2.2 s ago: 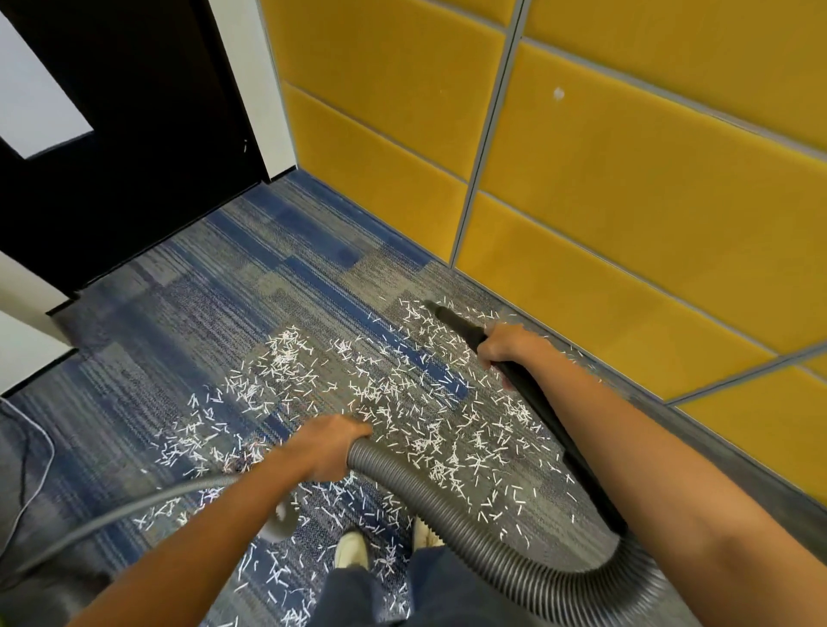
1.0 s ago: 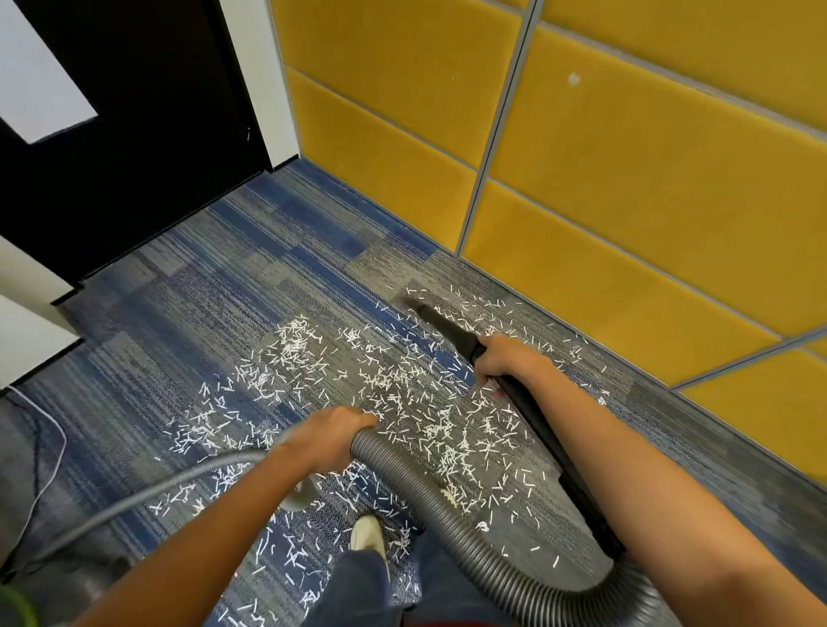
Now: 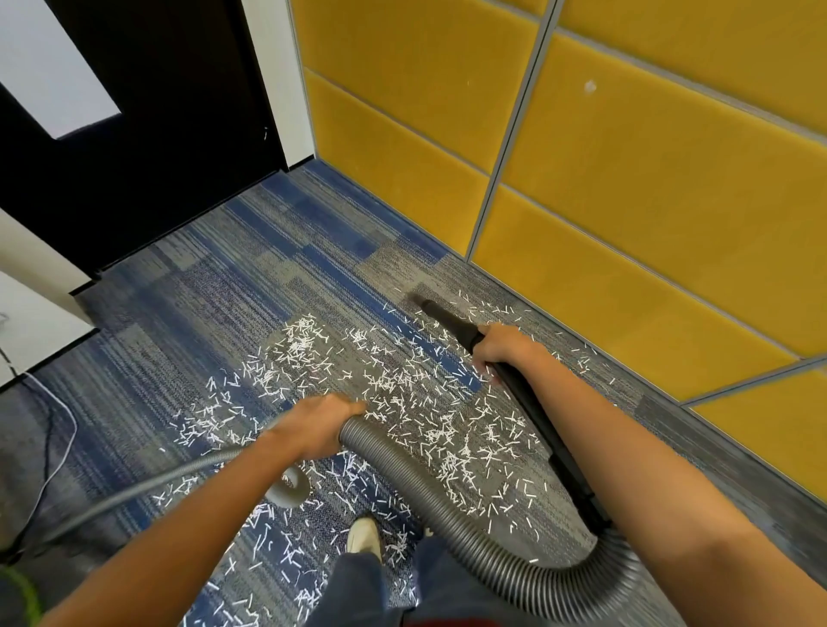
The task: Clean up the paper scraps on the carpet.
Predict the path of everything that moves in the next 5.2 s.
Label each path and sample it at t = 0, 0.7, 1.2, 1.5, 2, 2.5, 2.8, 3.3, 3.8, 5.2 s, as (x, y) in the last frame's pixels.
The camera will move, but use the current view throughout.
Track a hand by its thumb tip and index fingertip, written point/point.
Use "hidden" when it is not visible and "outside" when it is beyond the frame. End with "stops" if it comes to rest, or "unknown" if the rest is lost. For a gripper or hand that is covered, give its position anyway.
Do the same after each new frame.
black vacuum wand with crevice nozzle: (509, 376) (549, 378) (516, 399) (504, 402) (532, 431) (511, 451) (484, 444) (453, 392) (456, 370) (368, 429)
gray ribbed vacuum hose: (401, 471) (413, 478) (403, 485) (398, 492) (400, 501) (392, 508) (380, 512) (357, 505) (349, 506) (338, 581)
left hand: (340, 433)/(363, 423) (351, 442)/(371, 437) (345, 446)/(365, 441) (342, 448)/(361, 446) (344, 456)/(363, 455) (338, 461)/(360, 459) (327, 466)/(349, 461) (297, 469)/(312, 467) (275, 495)/(295, 487) (291, 574)/(301, 559)
right hand: (484, 371)/(476, 344) (530, 377)/(524, 353) (491, 387)/(484, 361) (479, 394)/(470, 365) (509, 419)/(498, 386) (490, 446)/(480, 399) (462, 431)/(454, 383) (432, 393)/(417, 362) (437, 379)/(428, 348) (358, 449)/(329, 400)

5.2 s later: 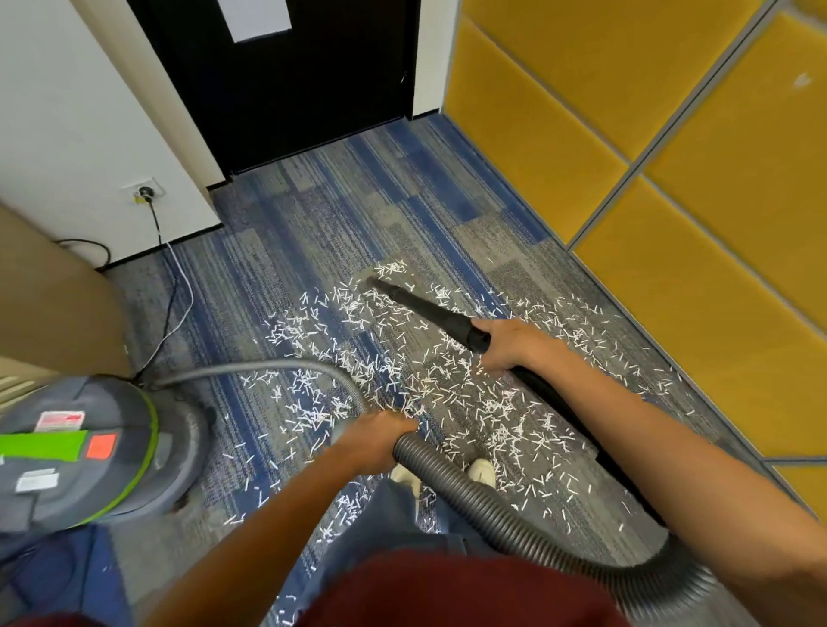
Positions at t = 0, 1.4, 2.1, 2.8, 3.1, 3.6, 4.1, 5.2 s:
black vacuum wand with crevice nozzle: (504, 354) (509, 388) (514, 419) (417, 422) (372, 429) (333, 446) (369, 432) (406, 428)
gray ribbed vacuum hose: (439, 476) (445, 511) (447, 556) (363, 536) (337, 539) (325, 546) (346, 545) (354, 561)
left hand: (398, 457)/(412, 447) (399, 487)/(407, 484) (397, 527)/(405, 527) (326, 520)/(335, 508) (304, 519)/(302, 516) (284, 531)/(281, 530) (306, 527)/(309, 524) (305, 541)/(314, 540)
right hand: (495, 368)/(469, 321) (494, 398)/(469, 350) (504, 427)/(479, 390) (395, 427)/(383, 388) (352, 439)/(338, 396) (317, 453)/(295, 405) (351, 444)/(332, 393) (396, 444)/(373, 394)

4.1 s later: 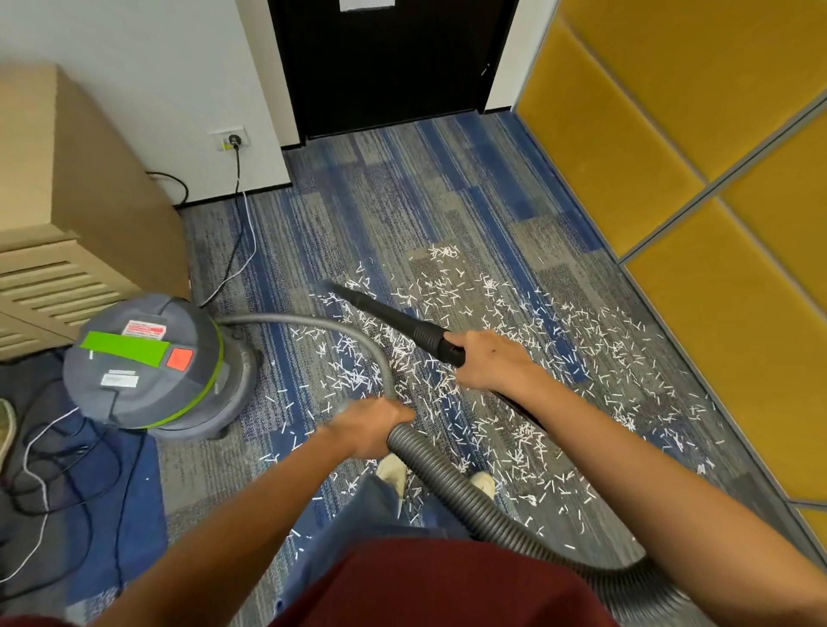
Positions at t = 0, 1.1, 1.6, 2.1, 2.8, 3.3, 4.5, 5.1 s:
black vacuum wand with crevice nozzle: (474, 365) (510, 366) (496, 388) (486, 398) (537, 403) (524, 401) (478, 365) (488, 369)
gray ribbed vacuum hose: (430, 465) (436, 481) (442, 484) (443, 485) (462, 489) (462, 489) (421, 438) (431, 425)
left hand: (394, 444)/(400, 441) (390, 457)/(403, 455) (395, 456)/(405, 457) (405, 459)/(413, 458) (422, 456)/(430, 457) (422, 458)/(432, 458) (389, 420)/(404, 409) (397, 399)/(412, 376)
right hand: (460, 371)/(441, 327) (502, 377)/(479, 335) (482, 392)/(462, 348) (478, 403)/(452, 361) (522, 407)/(507, 361) (516, 408)/(491, 361) (462, 363)/(447, 327) (474, 372)/(461, 331)

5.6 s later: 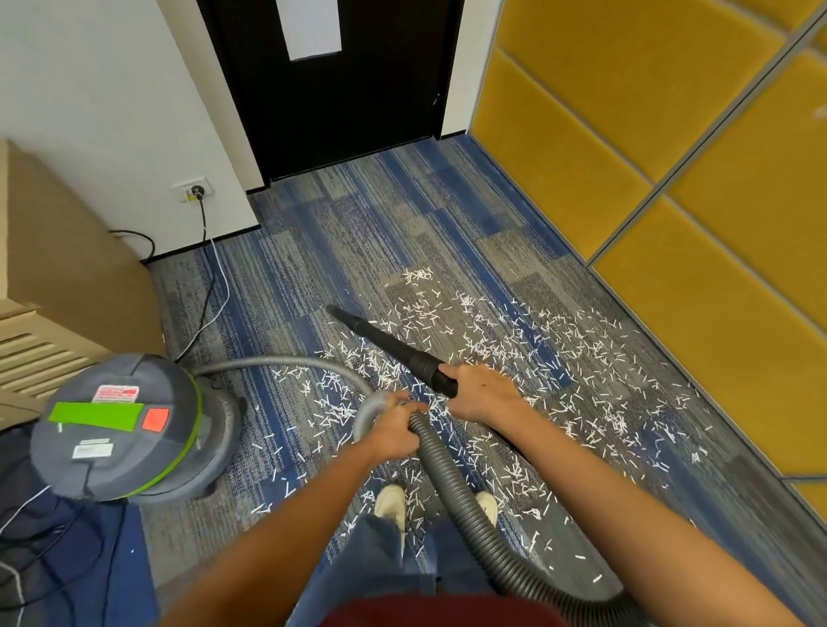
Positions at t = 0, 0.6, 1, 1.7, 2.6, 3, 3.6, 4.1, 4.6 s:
black vacuum wand with crevice nozzle: (465, 396) (473, 408) (478, 401) (454, 404) (571, 501) (552, 531) (476, 479) (447, 448) (368, 481)
gray ribbed vacuum hose: (435, 456) (398, 487) (390, 438) (324, 503) (421, 586) (419, 607) (337, 570) (307, 549) (295, 560)
left hand: (411, 438)/(425, 408) (388, 444)/(356, 437) (382, 377)/(366, 362) (307, 437)/(315, 401) (412, 506)/(429, 439) (414, 532)/(424, 460) (338, 494)/(353, 424) (306, 479)/(322, 410) (294, 482)/(309, 417)
right hand: (452, 401)/(437, 359) (461, 412)/(444, 365) (463, 407)/(447, 368) (443, 407)/(422, 356) (554, 502)/(548, 455) (543, 533)/(523, 479) (455, 483)/(447, 439) (427, 450)/(424, 408) (354, 484)/(347, 444)

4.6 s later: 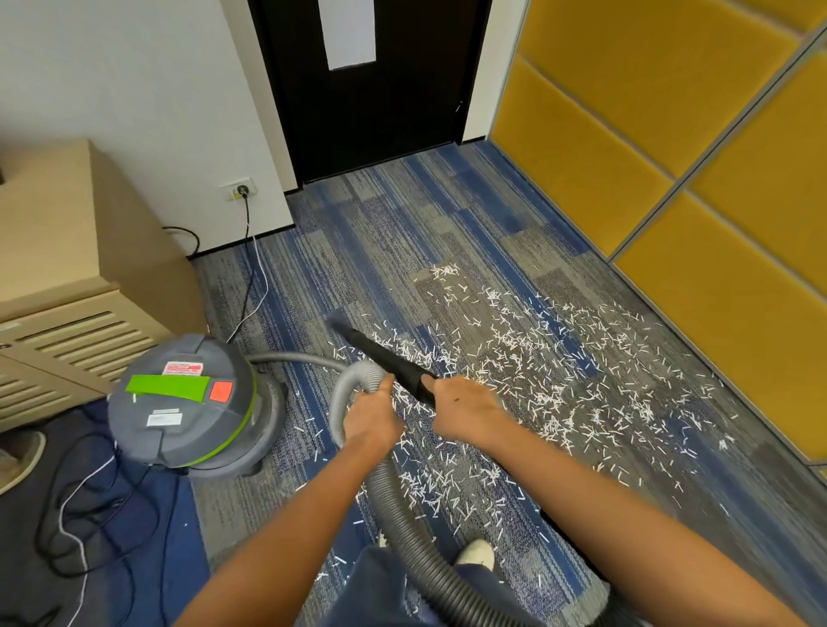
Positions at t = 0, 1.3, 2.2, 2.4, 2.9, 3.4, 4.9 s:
black vacuum wand with crevice nozzle: (455, 414) (484, 363) (561, 398) (552, 401) (584, 407) (640, 451) (671, 364)
gray ribbed vacuum hose: (385, 489) (366, 485) (413, 496) (417, 498) (440, 501) (493, 516) (526, 526)
left hand: (380, 423)/(388, 369) (360, 418)/(372, 360) (412, 435)/(424, 375) (413, 437)/(429, 379) (433, 438)/(445, 382) (491, 454)/(496, 398) (528, 406)/(530, 379)
right hand: (444, 414)/(433, 384) (467, 360)/(461, 339) (544, 389)/(542, 367) (539, 394)/(529, 368) (568, 401)/(562, 375) (627, 441)/(613, 409) (654, 351)/(641, 331)

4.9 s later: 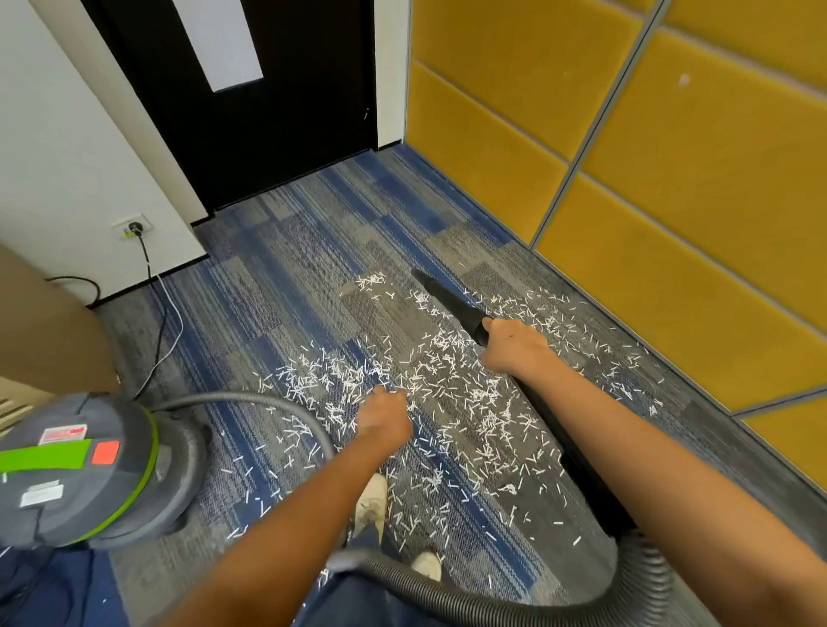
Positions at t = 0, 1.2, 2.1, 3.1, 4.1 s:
black vacuum wand with crevice nozzle: (510, 362) (456, 329) (462, 287) (440, 304) (424, 305)
gray ribbed vacuum hose: (368, 564) (370, 450) (381, 421) (373, 432) (361, 434)
left hand: (393, 425)/(398, 395) (439, 316)/(451, 304) (428, 265)/(439, 254) (408, 283)/(420, 270) (390, 279)/(405, 270)
right hand: (491, 353)/(484, 332) (446, 323)/(450, 305) (443, 268)/(433, 242) (419, 281)/(409, 257) (400, 279)/(389, 256)

